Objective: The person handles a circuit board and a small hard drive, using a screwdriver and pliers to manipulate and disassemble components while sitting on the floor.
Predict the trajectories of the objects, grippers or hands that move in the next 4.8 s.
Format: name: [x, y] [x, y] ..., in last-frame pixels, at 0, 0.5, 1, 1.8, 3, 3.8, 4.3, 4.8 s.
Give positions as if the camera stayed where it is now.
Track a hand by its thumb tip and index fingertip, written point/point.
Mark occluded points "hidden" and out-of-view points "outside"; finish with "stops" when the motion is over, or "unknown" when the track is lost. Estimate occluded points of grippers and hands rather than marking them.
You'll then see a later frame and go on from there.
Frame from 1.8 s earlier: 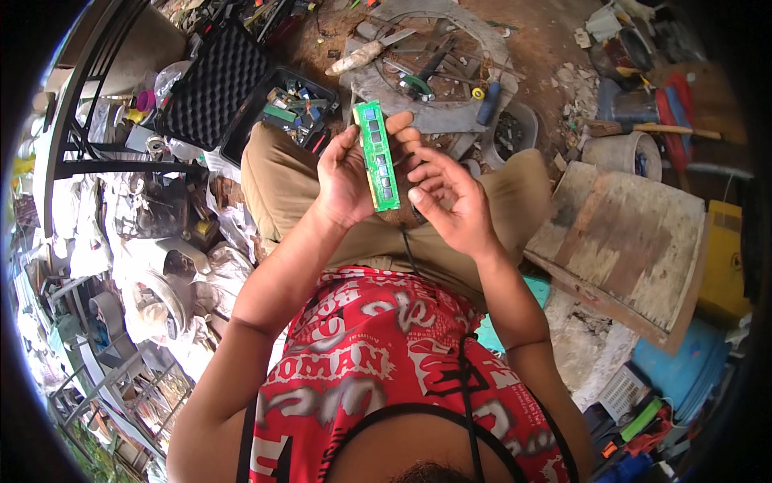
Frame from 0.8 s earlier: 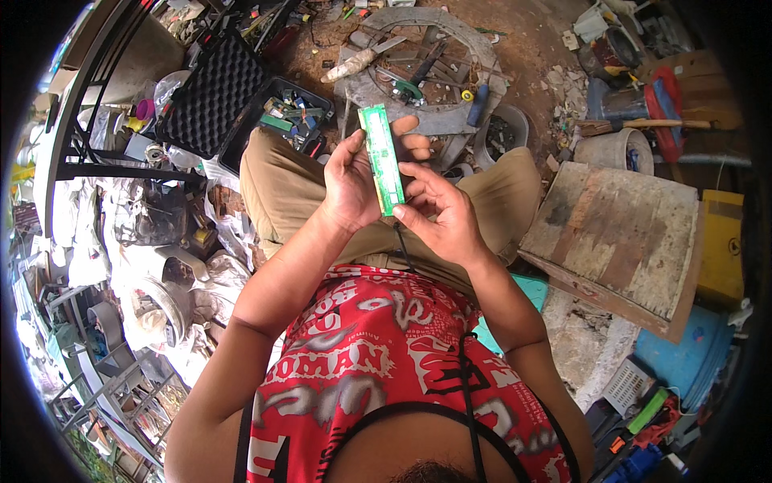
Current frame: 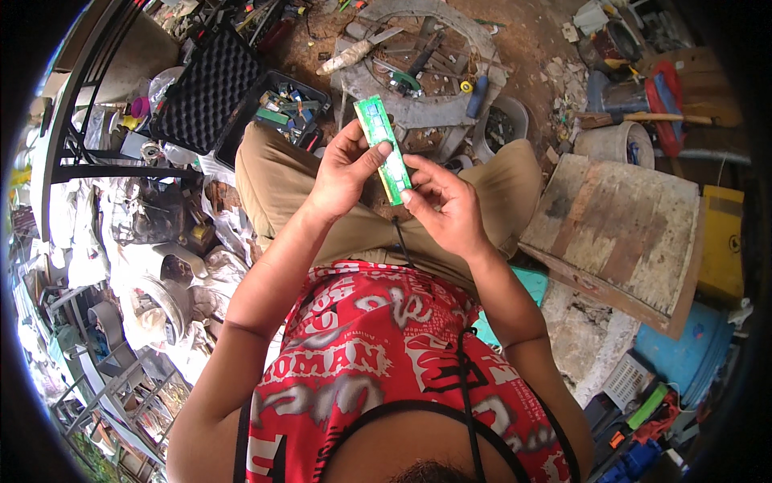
green RAM circuit board: [384, 150] [385, 150] [387, 148] [389, 148] [401, 147] [412, 167] [414, 166] [418, 164]
left hand: [386, 145]/[387, 126] [390, 147]/[386, 127] [389, 146]/[388, 127] [389, 144]/[388, 129] [378, 166]/[413, 140] [401, 164]/[419, 150] [399, 167]/[420, 148] [394, 159]/[421, 160]
right hand: [407, 195]/[407, 159] [410, 189]/[409, 160] [412, 188]/[414, 155] [403, 199]/[412, 150] [424, 170]/[429, 150] [442, 140]/[442, 134] [444, 137]/[444, 132] [457, 129]/[451, 129]

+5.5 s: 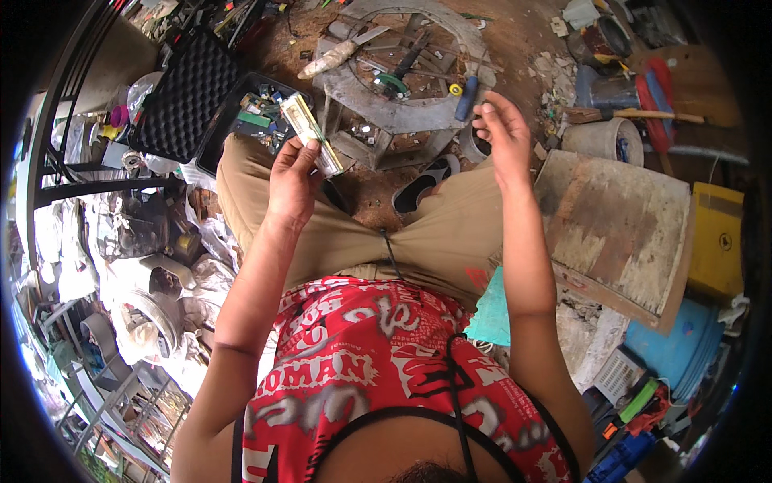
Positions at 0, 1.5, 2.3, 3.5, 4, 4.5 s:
green RAM circuit board: [311, 135] [338, 80] [238, 71] [311, 69] [384, 122] [370, 126]
yellow and black screwdriver: [455, 89] [455, 89] [455, 89] [476, 85] [551, 200] [557, 181]
left hand: [313, 142]/[317, 137] [335, 103]/[340, 93] [234, 74]/[241, 67] [299, 76]/[312, 68] [372, 143]/[370, 127] [365, 139]/[373, 119]
right hand: [484, 106]/[484, 95] [467, 201]/[471, 198] [442, 160]/[439, 151] [474, 85]/[473, 78] [551, 202]/[565, 193] [554, 192]/[570, 169]

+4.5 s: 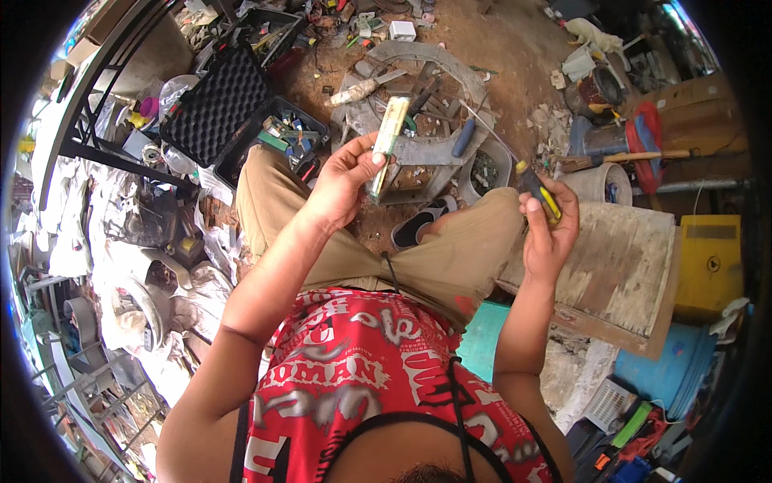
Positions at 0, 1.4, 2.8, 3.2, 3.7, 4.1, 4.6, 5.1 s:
green RAM circuit board: [386, 145] [402, 157] [408, 160] stops
yellow and black screwdriver: [533, 187] [452, 121] [426, 115] [427, 141] [422, 115] [419, 112] [446, 153] [443, 117]
left hand: [381, 154]/[388, 140] [391, 156]/[394, 151] [401, 159]/[397, 151] [404, 157]/[396, 153] [406, 152]/[401, 145] [404, 155]/[402, 151] [405, 155]/[406, 149] [401, 161]/[401, 135]
right hand: [533, 202]/[547, 183] [445, 126]/[452, 102] [431, 120]/[419, 98] [433, 103]/[445, 66] [417, 117]/[413, 97] [413, 115]/[409, 95] [421, 133]/[428, 96] [420, 118]/[439, 97]

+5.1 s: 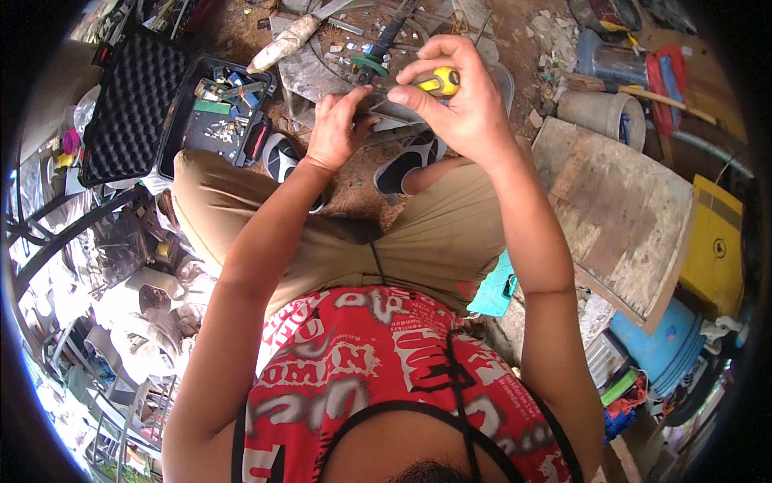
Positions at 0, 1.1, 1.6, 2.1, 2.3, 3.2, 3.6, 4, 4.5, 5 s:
green RAM circuit board: [384, 118] [386, 118] [390, 120] [396, 119] [394, 120] [366, 100] [334, 123] [348, 162] [376, 159] outside
yellow and black screwdriver: [434, 83] [413, 67] [414, 80] [417, 82] [420, 79] [359, 77] [287, 205] [357, 222] [428, 284] [475, 164]
chisel with green hand guard: [385, 41] [385, 41] [385, 41] [424, 35] [548, 60] [398, 83] [387, 66] [397, 73] [409, 81] [409, 81]
left hand: [372, 121]/[367, 88] [378, 113]/[373, 103] [379, 114]/[378, 103] [379, 114]/[379, 102] [380, 113]/[381, 102] [340, 98]/[342, 88] [307, 126]/[303, 115] [319, 153]/[329, 148] [365, 199]/[396, 228] [382, 145]/[250, 34]
right hand: [394, 94]/[426, 51] [384, 85]/[394, 30] [426, 35]/[450, 13] [412, 39]/[422, 35] [536, 74]/[550, 33] [412, 105]/[410, 76] [398, 111]/[410, 79] [429, 136]/[427, 87] [424, 295]/[425, 241] [454, 191]/[467, 120]

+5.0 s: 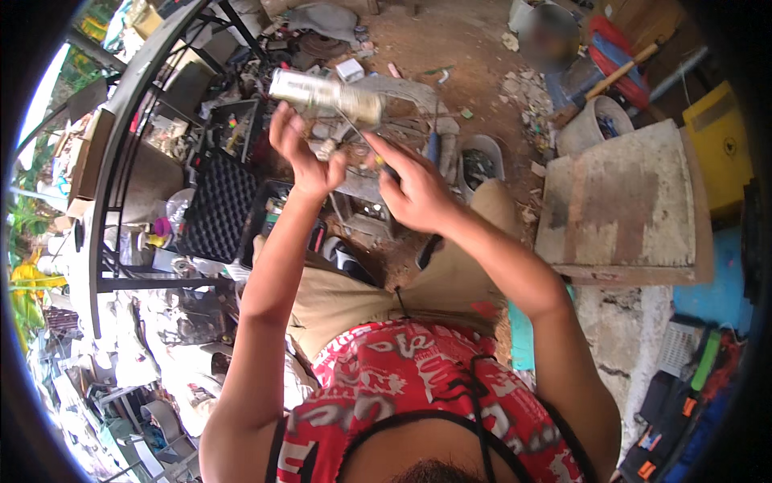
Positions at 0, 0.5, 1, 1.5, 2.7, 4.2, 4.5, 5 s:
green RAM circuit board: [326, 95] hidden hidden hidden [334, 225] [349, 242] [354, 243] [355, 247]
yellow and black screwdriver: [384, 165] [498, 193] [537, 206] hidden [385, 234] [399, 239] [401, 238] [395, 248]
left hand: [335, 165]/[285, 135] [325, 168]/[318, 164] [370, 233]/[371, 225] [398, 193]/[400, 182] [341, 238]/[346, 214] [355, 246]/[349, 223] [362, 260]/[356, 227] [364, 262]/[359, 230]
right hand: [387, 187]/[362, 146] [493, 197]/[494, 167] [530, 201]/[534, 193] [514, 260]/[514, 258] [362, 253]/[363, 228] [382, 264]/[379, 237] [388, 266]/[382, 242] [391, 265]/[382, 244]

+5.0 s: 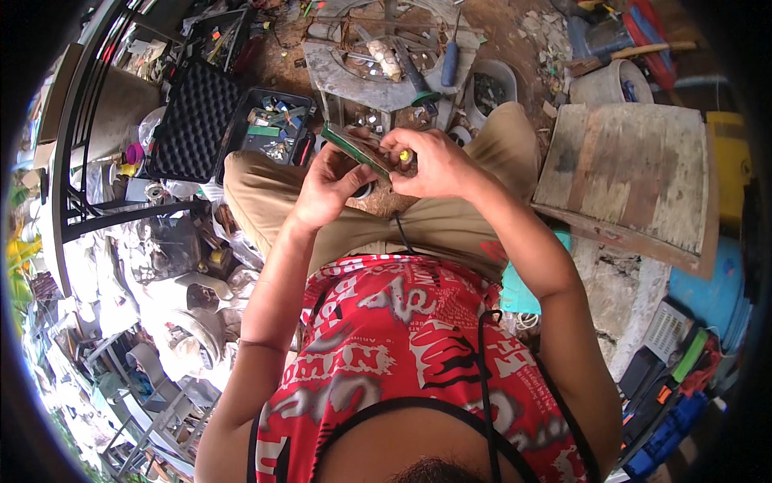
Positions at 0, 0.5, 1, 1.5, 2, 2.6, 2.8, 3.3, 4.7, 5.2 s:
green RAM circuit board: [357, 151] [352, 148] [347, 142] [355, 144] [355, 142] [374, 134] [389, 143] [384, 144] [344, 129] [373, 117]
yellow and black screwdriver: [405, 157] [402, 173] [406, 163] [404, 171] [401, 162] [421, 139] [446, 140] [472, 131] [471, 131] [449, 141]
silver metal heat spreader strip: hidden hidden hidden hidden hidden hidden hidden [423, 142] [483, 42] hidden
left hand: [368, 169]/[363, 131] [363, 152]/[360, 137] [366, 158]/[367, 136] [372, 155]/[374, 132] [370, 152]/[374, 141] [384, 158]/[367, 121] [406, 163]/[376, 107] [397, 153]/[389, 122] [316, 119]/[331, 100] [329, 112]/[340, 98]
right hand: [399, 177]/[390, 150] [394, 174]/[385, 157] [381, 174]/[379, 142] [386, 162]/[386, 148] [385, 158]/[380, 147] [381, 141]/[380, 110] [405, 140]/[397, 111] [433, 119]/[422, 109] [450, 74]/[446, 68] [414, 135]/[412, 124]

